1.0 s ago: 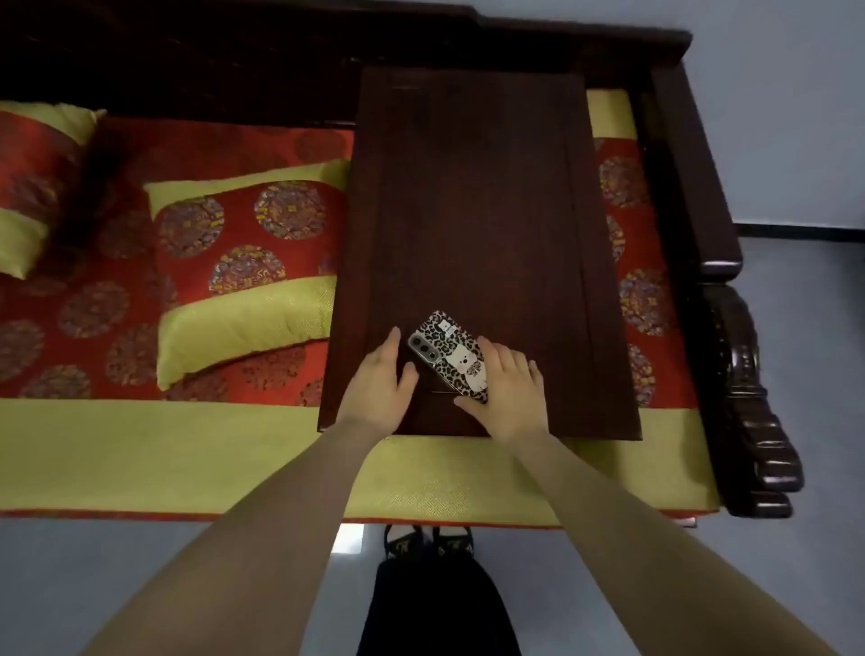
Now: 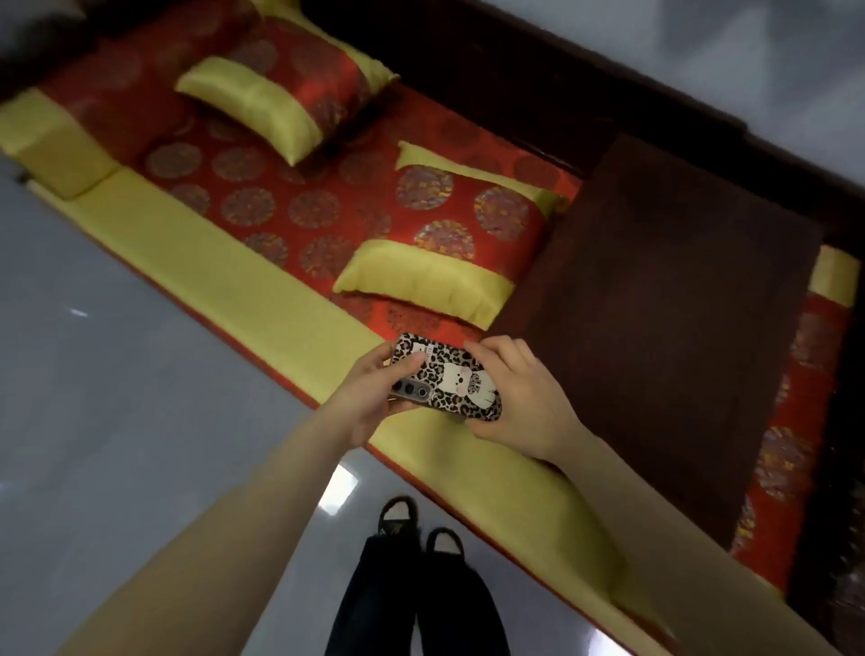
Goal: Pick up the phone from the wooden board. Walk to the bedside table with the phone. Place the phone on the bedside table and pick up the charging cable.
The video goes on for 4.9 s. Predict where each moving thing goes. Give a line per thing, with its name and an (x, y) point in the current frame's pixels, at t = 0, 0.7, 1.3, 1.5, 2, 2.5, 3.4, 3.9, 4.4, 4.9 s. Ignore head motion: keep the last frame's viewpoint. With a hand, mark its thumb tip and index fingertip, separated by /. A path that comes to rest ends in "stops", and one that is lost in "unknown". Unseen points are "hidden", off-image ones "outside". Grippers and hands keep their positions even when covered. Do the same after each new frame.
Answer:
phone in leopard-print case: (445, 377) outside outside outside outside outside outside outside outside outside
left hand: (428, 358)/(427, 352) outside outside outside outside outside outside outside outside outside
right hand: (470, 422)/(468, 344) outside outside outside outside outside outside outside outside outside

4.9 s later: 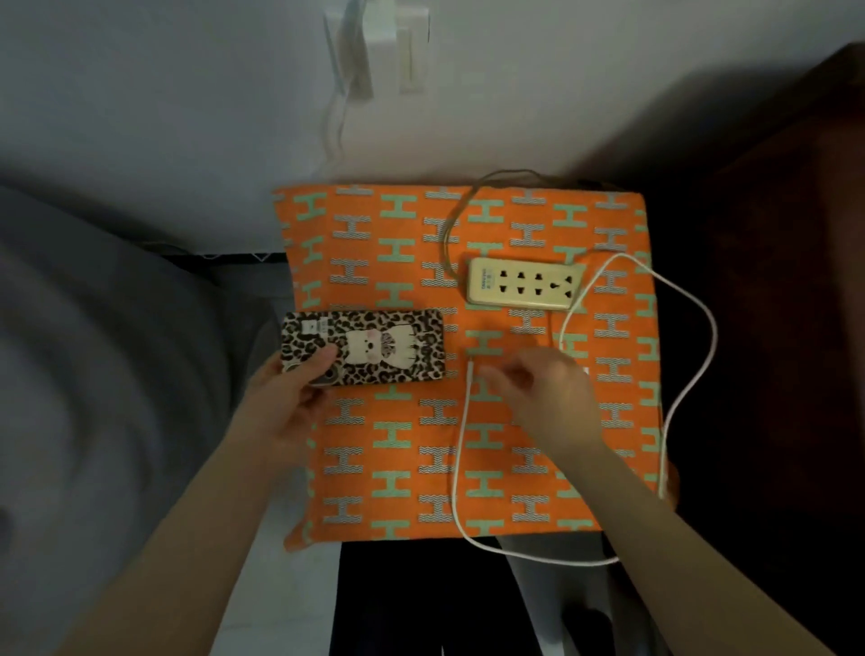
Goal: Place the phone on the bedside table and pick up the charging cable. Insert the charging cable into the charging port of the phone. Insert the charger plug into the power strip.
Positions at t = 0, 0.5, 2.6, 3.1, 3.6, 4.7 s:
phone in leopard-print case: (364, 348) (345, 345) (387, 375) (419, 373) (450, 371) (450, 371)
white charging cable: (574, 563) (559, 553) (596, 537) (573, 543) (609, 522) (581, 513)
white charger plug: (571, 397) (571, 397) hidden (564, 393) (625, 327) (556, 266)
left hand: (337, 353)/(333, 341) (309, 362)/(323, 354) (349, 375)/(355, 356) unknown
right hand: (483, 368)/(503, 375) (468, 367)/(473, 368) (479, 397)/(483, 393) (528, 399)/(578, 354) (604, 332)/(639, 294) (534, 266)/(581, 236)

